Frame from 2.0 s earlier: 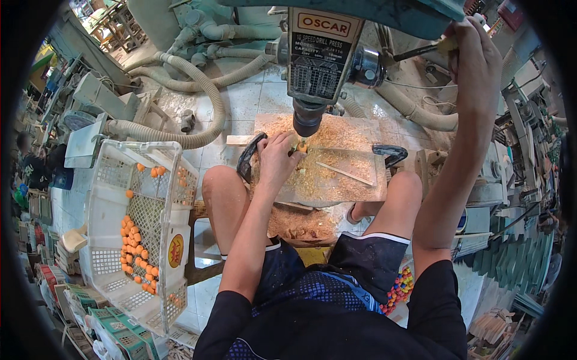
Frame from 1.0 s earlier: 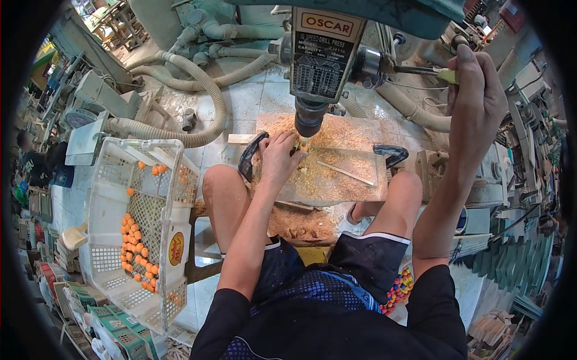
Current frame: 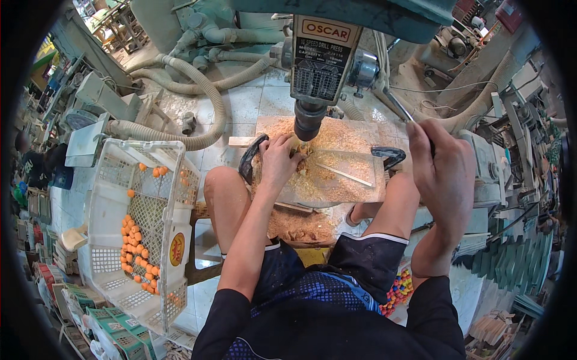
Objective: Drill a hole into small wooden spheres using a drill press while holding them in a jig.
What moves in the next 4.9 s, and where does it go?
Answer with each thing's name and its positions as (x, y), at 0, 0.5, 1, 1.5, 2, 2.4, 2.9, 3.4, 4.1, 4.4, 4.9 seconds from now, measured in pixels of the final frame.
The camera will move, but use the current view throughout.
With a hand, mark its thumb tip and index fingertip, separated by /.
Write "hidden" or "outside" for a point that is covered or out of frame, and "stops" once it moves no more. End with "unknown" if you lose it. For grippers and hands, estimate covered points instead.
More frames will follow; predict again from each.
orange wooden sphere: (303, 150) (302, 150) (302, 151) (302, 151) (303, 149) (300, 153) (301, 153) (298, 159) (307, 173) (315, 181) (404, 237)
drill press feed handle: (399, 108) (390, 121) (382, 126) (410, 100) (398, 53) stops
left hand: (298, 157)/(295, 139) (299, 156)/(296, 140) (300, 157)/(295, 138) (299, 157)/(294, 140) (303, 155)/(295, 140) (300, 157)/(294, 136) (306, 161)/(291, 149) (297, 165)/(292, 155) (295, 172)/(302, 169) (304, 172)/(308, 175) (259, 155)/(259, 145)
right hand: (413, 126)/(417, 142) (392, 148)/(399, 154) (378, 152)/(385, 157) (440, 99)/(431, 88) (420, 5)/outside outside/(427, 10) (425, 3)/(425, 9) (425, 2)/(425, 10) (355, 157)/(355, 140) (320, 192)/(316, 170) (405, 243)/(404, 232)

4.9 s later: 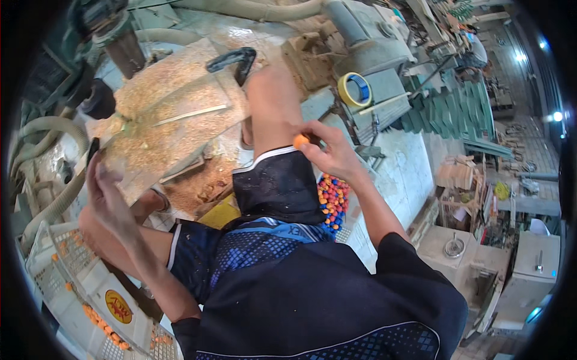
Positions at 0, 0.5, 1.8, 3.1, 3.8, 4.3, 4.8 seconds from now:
orange wooden sphere: hidden hidden hidden (98, 216) (114, 152) (139, 135) (141, 124)
left hand: (98, 167)/(95, 154) (95, 169)/(100, 160) (104, 311)/(102, 306) (101, 226)/(93, 206) (115, 158)/(111, 149) (144, 140)/(135, 136) (146, 129)/(137, 128)
right hand: (305, 148)/(297, 135) (340, 172)/(338, 170) (269, 34)/(262, 39) (249, 49)/(248, 58) (217, 84)/(220, 82) unknown

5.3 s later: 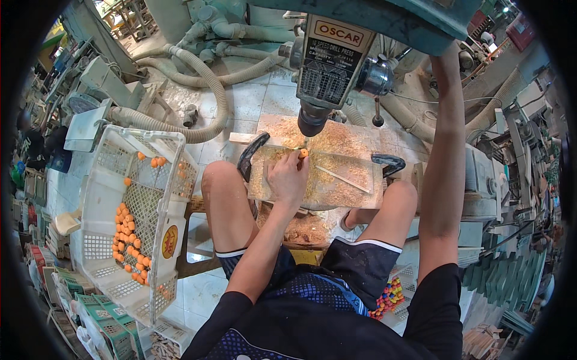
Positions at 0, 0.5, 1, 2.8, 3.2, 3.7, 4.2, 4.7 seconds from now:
left hand: (306, 159)/(299, 156) (304, 158)/(298, 155) (302, 156)/(298, 156) (303, 159)/(288, 144) (303, 159)/(288, 141) (303, 160)/(295, 133) (304, 158)/(296, 138) (304, 157)/(297, 138)
right hand: (429, 21)/(427, 11) (430, 24)/(427, 14) (435, 25)/(432, 15) (435, 22)/(431, 16) (436, 22)/(433, 18) (435, 20)/(431, 16) (437, 21)/(436, 18) (442, 24)/(437, 30)

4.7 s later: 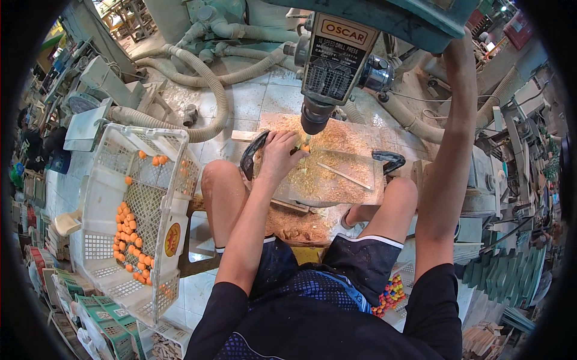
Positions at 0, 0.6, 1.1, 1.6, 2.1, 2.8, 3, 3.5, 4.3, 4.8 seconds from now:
drill press feed handle: (408, 57) (413, 58) (414, 58) (414, 58) (430, 65) (434, 66) (435, 67) (438, 68) (426, 64) (426, 69)
right hand: (440, 24)/(435, 30) (452, 26)/(446, 37) (458, 29)/(447, 36) (458, 31)/(447, 35) (457, 37)/(455, 34) (478, 54)/(485, 48) (475, 50)/(476, 47) (478, 47)/(471, 43) (469, 41)/(463, 59) (475, 40)/(462, 57)

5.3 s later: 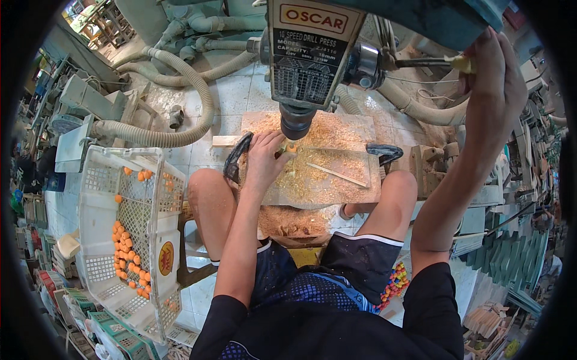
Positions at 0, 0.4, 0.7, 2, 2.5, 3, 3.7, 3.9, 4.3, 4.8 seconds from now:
orange wooden sphere: (291, 148) (291, 148) (292, 147) (292, 147) (292, 147) (289, 161) (284, 169) (286, 183) (303, 193) hidden
drill press feed handle: (424, 62) (425, 73) (419, 87) (397, 112) (398, 41) (398, 32) (409, 38) stops
left hand: (292, 156)/(285, 136) (291, 156)/(286, 136) (291, 155)/(285, 135) (291, 154)/(285, 135) (296, 153)/(284, 133) (280, 171)/(268, 139) (283, 174)/(282, 159) (278, 188)/(289, 173) (294, 196)/(300, 184) (271, 168)/(277, 177)
right hand: (487, 33)/(468, 37) (488, 48)/(467, 59) (467, 78)/(455, 92) (416, 147)/(418, 129) (421, 5)/(419, 8) outside (450, 14)/(445, 7) (441, 114)/(441, 94) (312, 205)/(315, 181) (364, 217)/(363, 210)

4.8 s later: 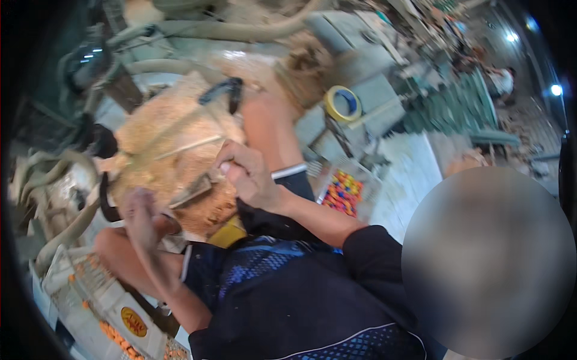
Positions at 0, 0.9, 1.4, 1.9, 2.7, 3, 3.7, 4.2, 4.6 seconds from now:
thin wooden stick: (188, 148) (188, 148) (180, 150) (177, 151) (162, 155) (161, 161) (157, 161) (154, 158) (155, 164)
left hand: (136, 188)/(147, 190) (141, 189)/(152, 198) (100, 212)/(101, 202) (102, 210)/(104, 201) stops
right hand: (228, 169)/(224, 164) (235, 136)/(238, 139) (199, 149)/(194, 142) (192, 153)/(194, 147) (180, 158)/(178, 154) (177, 162)/(177, 157) (176, 161)/(174, 155) (173, 160)/(172, 153) (176, 166)/(175, 158)

